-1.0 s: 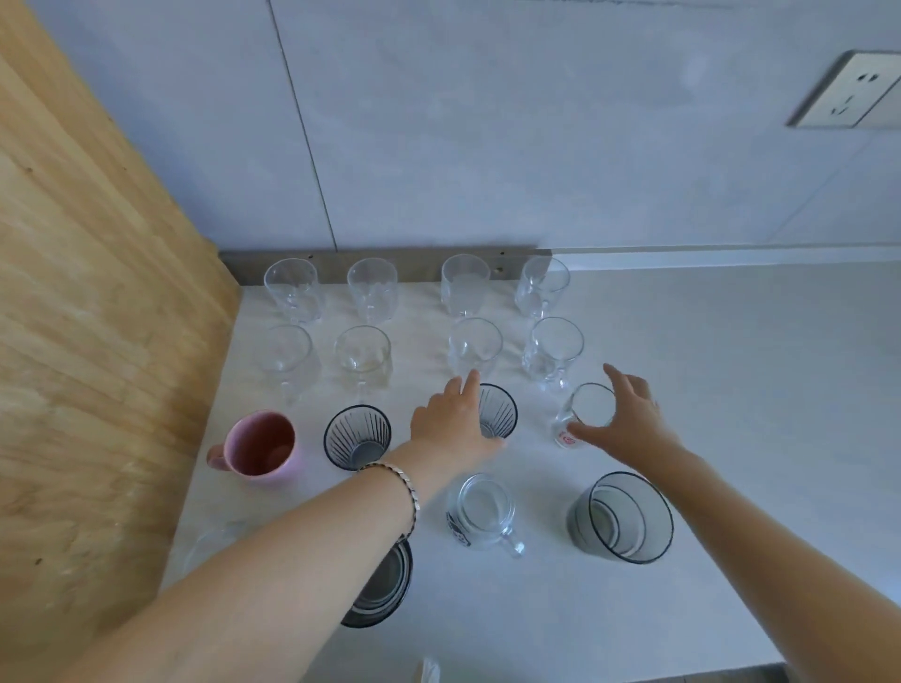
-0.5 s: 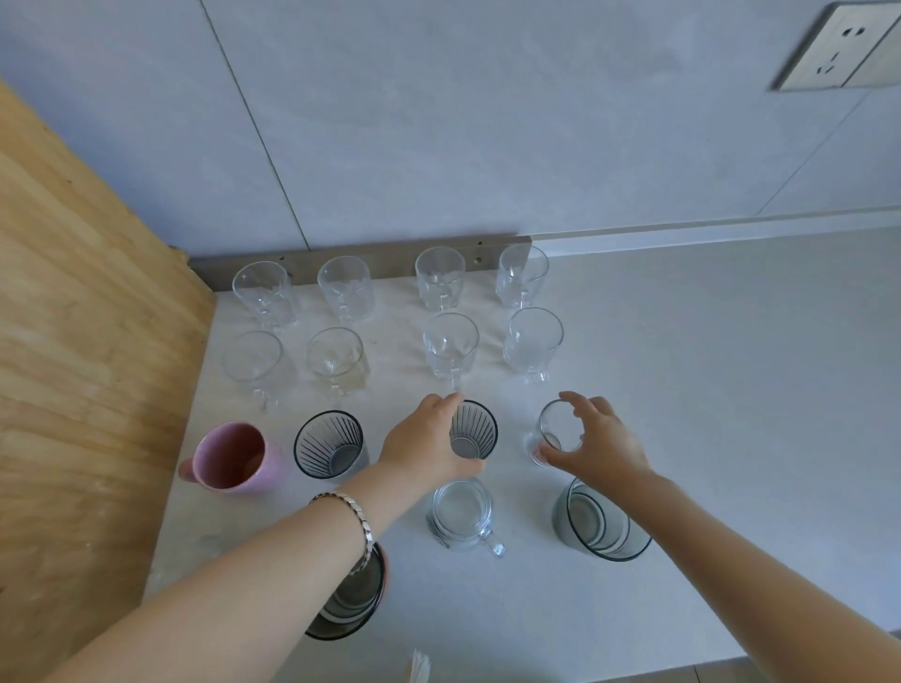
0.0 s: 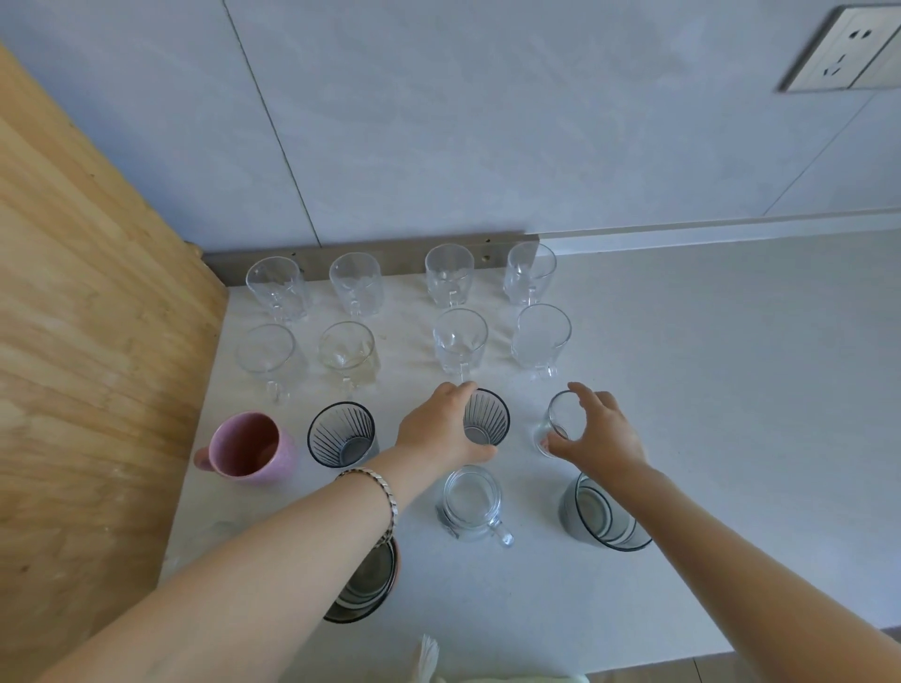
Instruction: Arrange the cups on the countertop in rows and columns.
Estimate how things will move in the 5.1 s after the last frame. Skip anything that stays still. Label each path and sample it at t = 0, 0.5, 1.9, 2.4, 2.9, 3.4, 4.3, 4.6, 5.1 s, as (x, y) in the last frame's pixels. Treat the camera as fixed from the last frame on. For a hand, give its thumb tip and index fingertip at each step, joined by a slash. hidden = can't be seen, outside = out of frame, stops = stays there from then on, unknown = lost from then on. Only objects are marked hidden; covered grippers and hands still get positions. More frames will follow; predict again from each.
wide brown-tinted tumbler: (359, 577) (359, 577) (317, 570) (322, 566) (324, 566) (329, 573) (349, 559) (338, 566) (338, 566)
clear glass mug with black print: (470, 504) (470, 504) (470, 504) (470, 504) (470, 504) (470, 504) (476, 543) (484, 549) (493, 548)
large gray-tinted tumbler: (607, 511) (607, 511) (607, 511) (607, 511) (607, 511) (607, 511) (607, 511) (599, 507) (604, 543)
left hand: (497, 445)/(475, 380) (266, 457)/(260, 446) (251, 506)/(208, 431) (265, 458)/(228, 437) (280, 454)/(243, 432) (319, 487)/(285, 414) (392, 607)/(365, 502) (499, 571)/(469, 484) (509, 559)/(498, 495)
right hand: (546, 434)/(570, 381) (420, 483)/(415, 452) (271, 591)/(339, 472) (287, 624)/(320, 494) (286, 622)/(324, 494) (363, 523)/(398, 457) (445, 560)/(478, 487) (570, 496)/(595, 434) (587, 595)/(606, 488)

